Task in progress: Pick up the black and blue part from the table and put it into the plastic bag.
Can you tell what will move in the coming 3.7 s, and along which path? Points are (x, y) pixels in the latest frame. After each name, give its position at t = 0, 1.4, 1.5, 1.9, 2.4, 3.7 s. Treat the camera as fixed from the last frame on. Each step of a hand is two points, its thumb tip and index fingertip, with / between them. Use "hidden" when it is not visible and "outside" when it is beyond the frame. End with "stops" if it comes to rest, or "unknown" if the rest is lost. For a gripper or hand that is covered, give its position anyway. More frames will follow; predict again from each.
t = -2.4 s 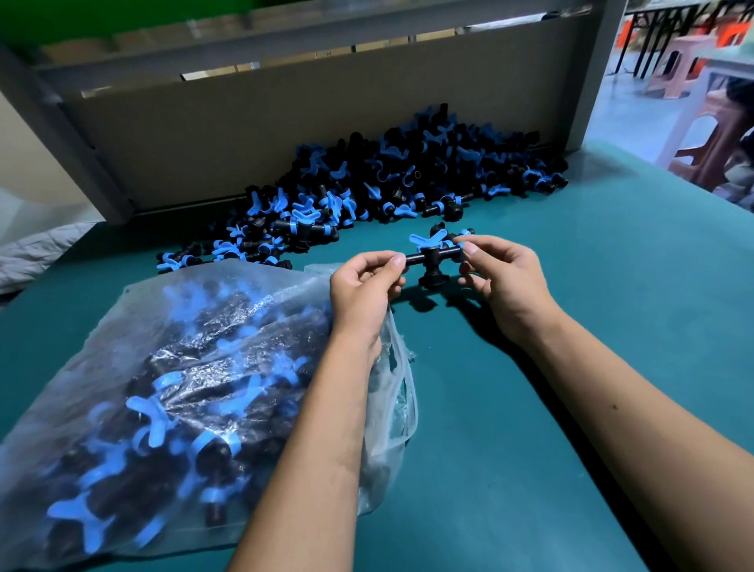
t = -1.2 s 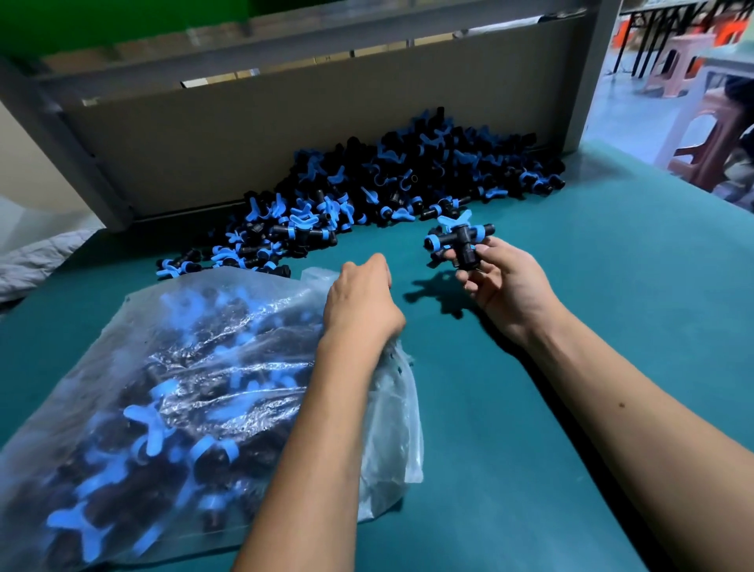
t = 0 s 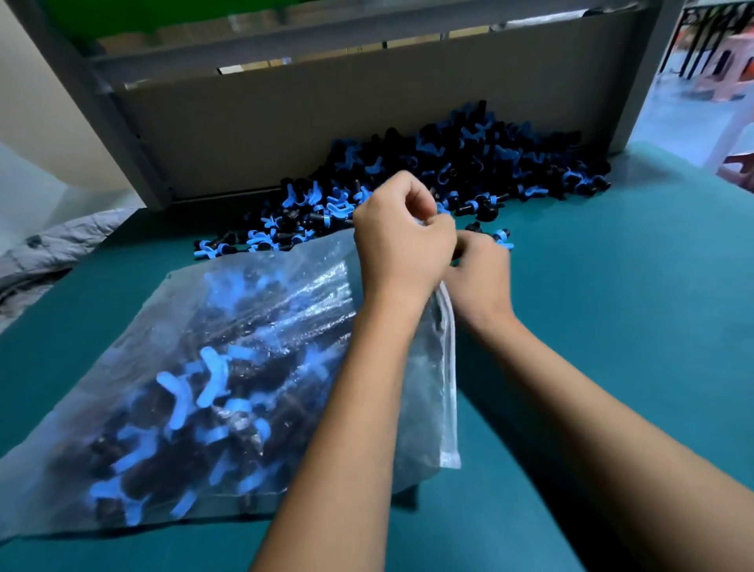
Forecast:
black and blue valve: (489, 236) (468, 264) (465, 267) (467, 266) (475, 262) (480, 237)
left hand: (425, 225)/(430, 220) (457, 265)/(446, 248) (451, 270)/(446, 254) (449, 279)/(451, 262) (449, 269)/(443, 258) (383, 260)/(388, 222)
right hand: (430, 259)/(430, 266) (500, 251)/(491, 260) (494, 255)/(485, 261) (482, 263)/(479, 260) (491, 263)/(492, 256) (495, 250)/(487, 248)

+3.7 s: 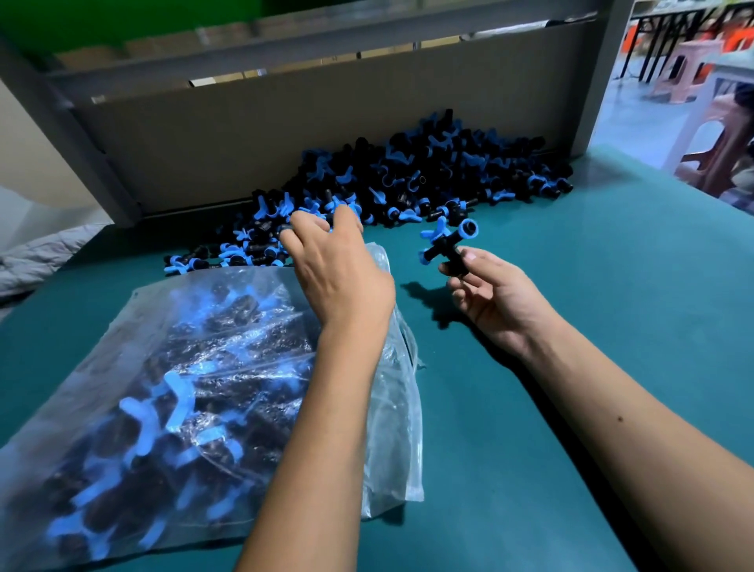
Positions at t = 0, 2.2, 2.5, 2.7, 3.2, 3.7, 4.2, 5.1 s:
translucent plastic zip bag: (210, 407) (171, 393) (193, 387) (198, 383) (206, 388) (214, 389) stops
black and blue valve: (450, 210) (450, 210) (450, 210) (450, 210) (449, 212) (437, 247) (431, 259) (440, 258)
left hand: (352, 270)/(355, 232) (347, 179)/(359, 180) (338, 178)/(348, 179) (370, 214)/(377, 217) (381, 292)/(391, 292) (412, 261)/(413, 259) (424, 273)/(413, 266) (415, 265)/(408, 262)

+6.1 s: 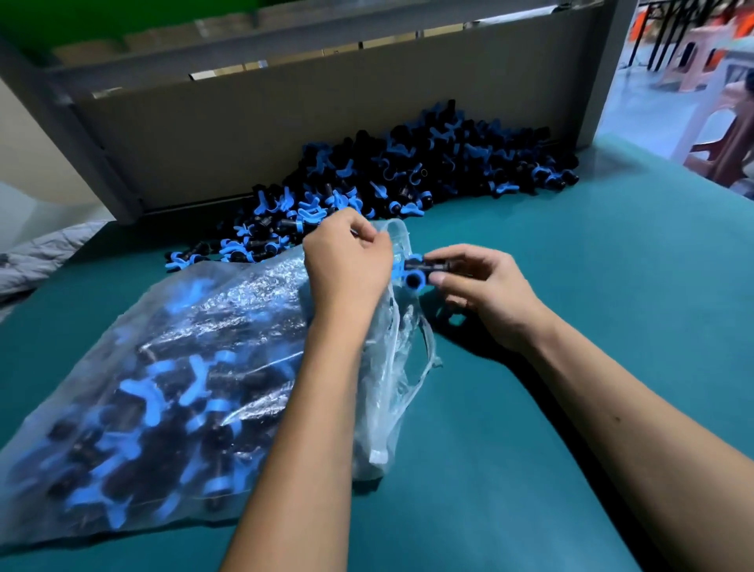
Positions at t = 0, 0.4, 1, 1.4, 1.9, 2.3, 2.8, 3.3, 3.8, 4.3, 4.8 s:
translucent plastic zip bag: (212, 389) (198, 391) (197, 399) (207, 396) (195, 405) (209, 402) (216, 397) stops
black and blue valve: hidden hidden hidden hidden hidden hidden (448, 248) (442, 257) (434, 256) (420, 253) (461, 240)
left hand: (371, 238)/(374, 243) (396, 187)/(392, 202) (370, 213)/(366, 224) (390, 270)/(391, 276) (287, 242)/(291, 243) (366, 254)/(369, 258) (410, 249)/(409, 241) (422, 267)/(414, 262) (407, 263)/(400, 258) (399, 261)/(392, 260) (416, 258)/(390, 268)

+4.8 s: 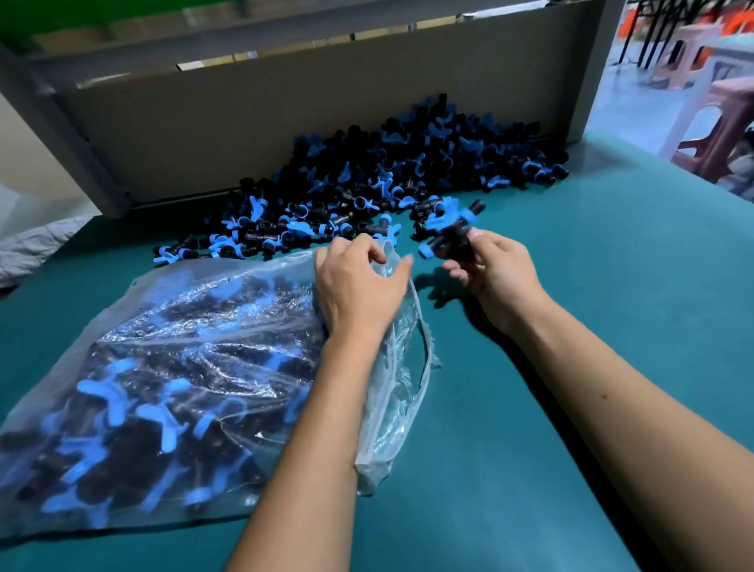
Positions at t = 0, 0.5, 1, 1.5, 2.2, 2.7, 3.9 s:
translucent plastic zip bag: (206, 389) (211, 384) (186, 370) (196, 382) (203, 383) stops
black and blue valve: (451, 232) (398, 281) hidden hidden hidden hidden hidden
black and blue valve: (437, 229) (437, 229) (437, 229) (437, 229) (433, 235) (431, 259) (434, 262)
left hand: (407, 251)/(381, 261) (361, 225)/(364, 226) (333, 127)/(325, 140) (324, 163)/(324, 178) (414, 259)/(408, 274) (396, 239)/(396, 258) (422, 269)/(412, 260)
right hand: (467, 234)/(452, 241) (405, 298)/(402, 277) unknown

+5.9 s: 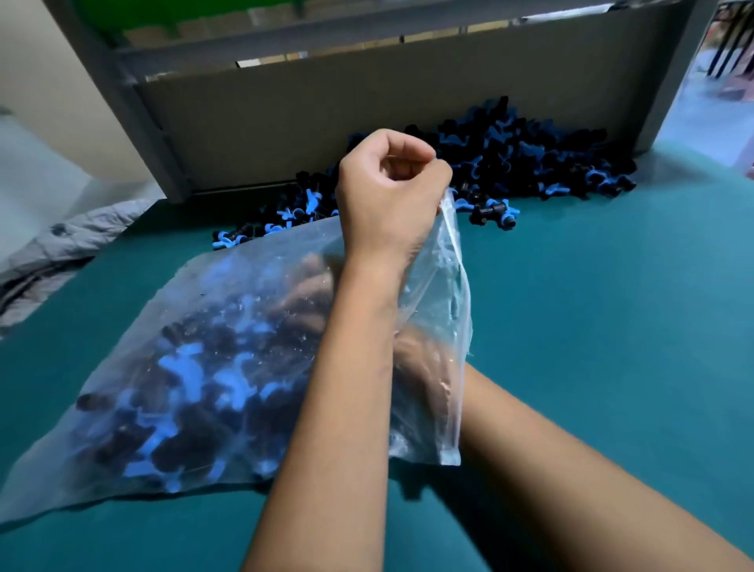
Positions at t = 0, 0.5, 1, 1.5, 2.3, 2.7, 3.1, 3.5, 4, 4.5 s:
black and blue valve: (494, 213) (494, 213) (488, 214) (490, 244) (492, 261) (500, 254) (490, 257) (482, 256) (489, 257) (481, 260)
left hand: (432, 178)/(433, 166) (449, 258)/(453, 255) (435, 281)/(446, 282) (449, 266)/(445, 274) (490, 283)/(471, 268) (495, 296)/(482, 281) (465, 259)/(458, 254) (472, 253)/(463, 253) (466, 261)/(459, 257) (474, 238)/(457, 259)

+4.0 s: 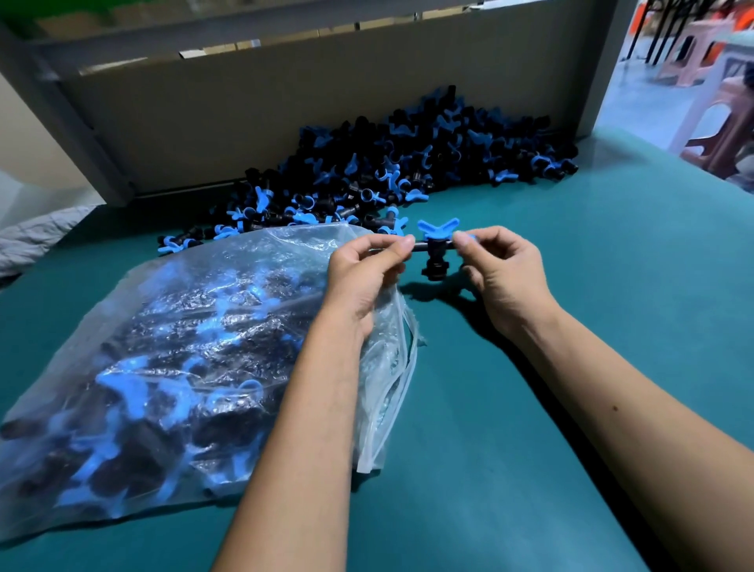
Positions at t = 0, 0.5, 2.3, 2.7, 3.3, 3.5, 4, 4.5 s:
translucent plastic zip bag: (206, 374) (206, 374) (212, 369) (194, 371) (186, 373) (184, 373) (194, 372) (208, 373)
black and blue valve: (437, 245) (432, 248) (433, 231) hidden hidden hidden hidden hidden
black and blue valve: (389, 222) (389, 222) (389, 222) hidden hidden hidden (402, 238) (441, 254)
left hand: (416, 251)/(408, 247) (422, 228)/(406, 250) (376, 259)/(368, 263) (384, 173)/(383, 186) (367, 168)/(365, 182) (383, 250)/(387, 255) (392, 268)/(389, 275) (426, 248)/(423, 261)
right hand: (453, 237)/(462, 243) (417, 273)/(441, 248) (442, 257)/(449, 242) unknown

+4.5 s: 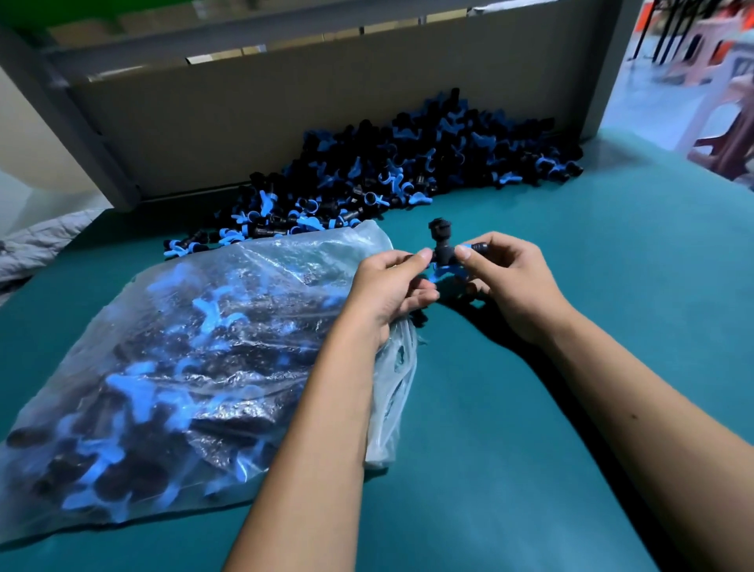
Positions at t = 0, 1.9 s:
black and blue valve: (444, 258) (465, 248)
left hand: (429, 252)/(426, 265) (388, 312)/(373, 295)
right hand: (456, 250)/(459, 260) (486, 231)/(483, 242)

